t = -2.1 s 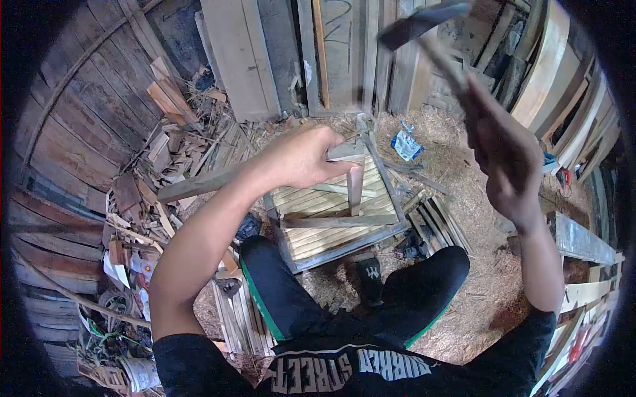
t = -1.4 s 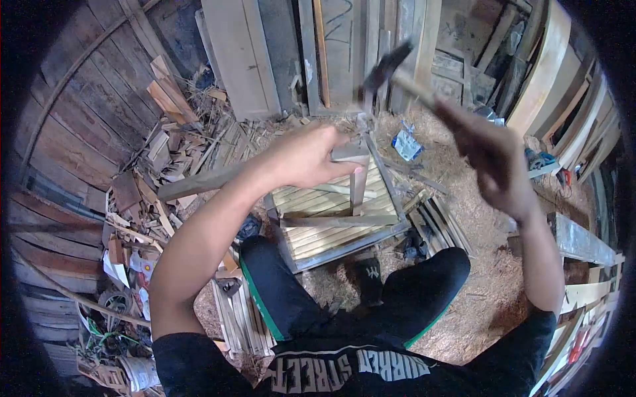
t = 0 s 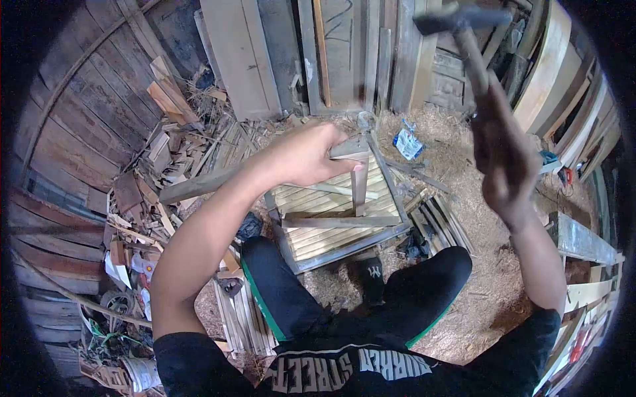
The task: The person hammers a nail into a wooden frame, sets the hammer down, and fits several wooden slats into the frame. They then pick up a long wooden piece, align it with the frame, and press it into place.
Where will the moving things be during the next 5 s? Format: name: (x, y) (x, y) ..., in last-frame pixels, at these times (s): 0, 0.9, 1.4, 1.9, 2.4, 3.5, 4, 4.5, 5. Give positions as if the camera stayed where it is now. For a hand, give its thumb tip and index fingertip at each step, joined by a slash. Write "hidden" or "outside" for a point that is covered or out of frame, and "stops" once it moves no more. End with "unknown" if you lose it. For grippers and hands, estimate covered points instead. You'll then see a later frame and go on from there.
hammer: (471, 58) (386, 137) (386, 118) (413, 91) (380, 134) (352, 133) (346, 129) (335, 133) (324, 149)
L-shaped wooden frame: (354, 153) (349, 152) (348, 152) (349, 151) (352, 155) (329, 148) (325, 143) (319, 150) (299, 155)
left hand: (349, 167)/(335, 158) (350, 166)/(335, 158) (347, 163)/(330, 155) (343, 166)/(334, 158) (344, 163)/(331, 153) (334, 159)/(327, 135) (323, 156)/(318, 137) (320, 160)/(315, 138) (309, 168)/(304, 145)
right hand: (471, 146)/(470, 83) (463, 170)/(415, 134) (455, 165)/(409, 129) (448, 161)/(412, 119) (435, 161)/(397, 132) (339, 164)/(341, 149) (332, 167)/(341, 147) (333, 171)/(343, 148) (312, 178)/(312, 160)

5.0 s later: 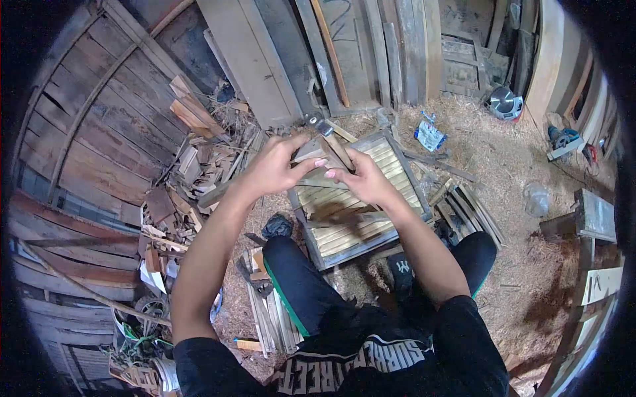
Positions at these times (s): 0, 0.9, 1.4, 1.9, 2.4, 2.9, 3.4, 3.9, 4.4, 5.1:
hammer: (335, 145) (347, 139) (348, 138) (333, 151) (340, 151) (338, 149) (335, 138) (359, 123) (347, 154) (346, 163)
L-shaped wooden frame: (311, 152) (323, 143) (323, 142) (302, 150) (303, 153) (302, 151) (295, 145) (275, 143) (298, 175) (311, 184)
left hand: (319, 163)/(313, 142) (316, 152)/(305, 142) (319, 153)/(307, 142) (306, 160)/(293, 144) (303, 166)/(292, 144) (304, 163)/(292, 141) (290, 149)/(285, 136) (255, 149)/(260, 150) (286, 183)/(292, 186) (300, 190)/(298, 193)
right hand: (326, 172)/(326, 156) (335, 161)/(337, 140) (336, 160)/(344, 146) (326, 170)/(329, 157) (331, 163)/(331, 157) (329, 162)/(329, 155) (330, 153)/(330, 151) (359, 138)/(362, 135) (350, 166)/(356, 159) (351, 171)/(354, 161)

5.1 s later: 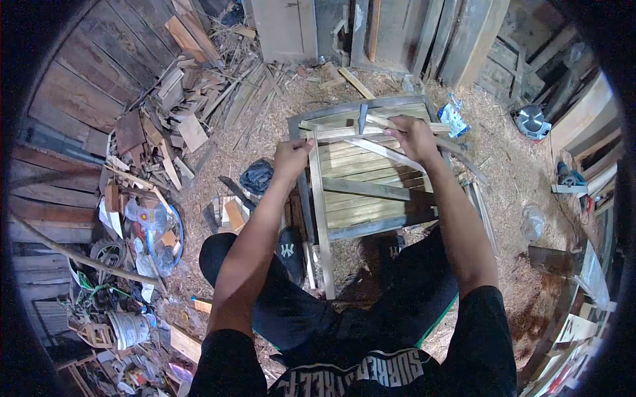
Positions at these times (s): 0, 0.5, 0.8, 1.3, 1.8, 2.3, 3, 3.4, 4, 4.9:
hammer: (380, 121) (377, 122) (372, 118) (360, 114) (351, 117) stops
left hand: (311, 139)/(306, 141) (312, 145)/(305, 134) (314, 143)/(305, 130) (311, 141)/(304, 131) (303, 137)/(297, 127) (302, 142)/(293, 135) (301, 142)/(295, 134) (302, 140)/(296, 134) (302, 141)/(295, 135) (307, 148)/(292, 129)
right hand: (385, 132)/(390, 121) (381, 131)/(387, 122) (381, 127)/(384, 116) (371, 118)/(367, 110) (366, 117)/(362, 113) (354, 130)/(356, 123) (357, 135)/(354, 124) (357, 135)/(352, 125) (359, 134)/(355, 128) (384, 142)/(381, 134)

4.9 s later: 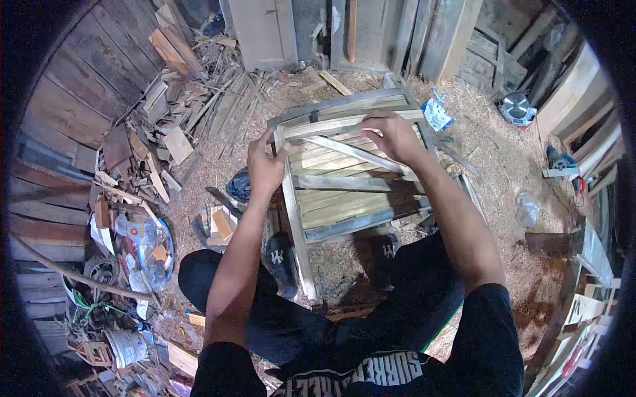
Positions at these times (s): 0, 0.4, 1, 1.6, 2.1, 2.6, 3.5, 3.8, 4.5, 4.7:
long wooden slat: (358, 184) (361, 184) (362, 182) (372, 161) (365, 141) (361, 139) (360, 136) stops
left hand: (287, 146)/(272, 129) (292, 160)/(282, 140) (317, 195)/(319, 175) (309, 177)/(310, 159) (308, 163)/(291, 142) (309, 161)/(301, 143) (307, 156)/(297, 142) (304, 153)/(294, 139) (304, 153)/(291, 137) (305, 152)/(292, 134)
right hand: (365, 133)/(361, 126) (389, 170)/(386, 164) (390, 195)/(386, 180) (429, 174)/(422, 155) (399, 147)/(393, 135) (392, 142)/(384, 131) (390, 142)/(387, 128) (388, 139)/(387, 127) (389, 135)/(391, 122) (389, 134)/(393, 121)

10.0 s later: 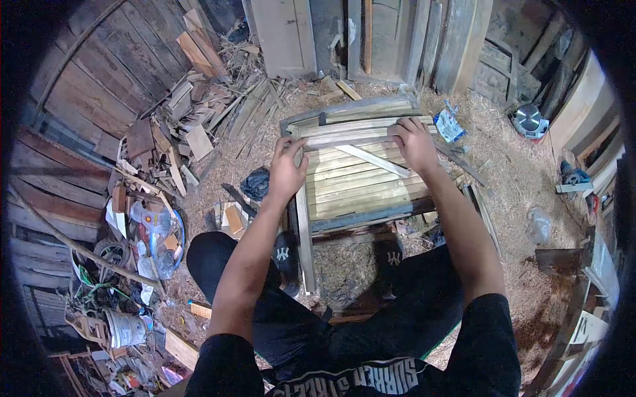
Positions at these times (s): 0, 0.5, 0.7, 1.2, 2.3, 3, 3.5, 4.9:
L-shaped wooden frame: (316, 130) (316, 130) (316, 130) (316, 130) (308, 101) (298, 112) (296, 142) (291, 147)
long wooden slat: (366, 137) (366, 136) (366, 138) (355, 143) (355, 143) (355, 143) (355, 143) (369, 177)
left hand: (309, 156)/(304, 139) (312, 157)/(311, 139) (311, 157)/(309, 140) (305, 145)/(296, 128) (302, 108)/(291, 97) (302, 111)/(292, 101) (302, 114)/(293, 105) (326, 197)/(317, 181)
right hand: (394, 138)/(391, 133) (391, 140)/(386, 131) (390, 143)/(385, 135) (384, 125)/(376, 117) (367, 97)/(365, 91) (358, 97)/(360, 91) (360, 99)/(359, 97) (390, 188)/(386, 175)

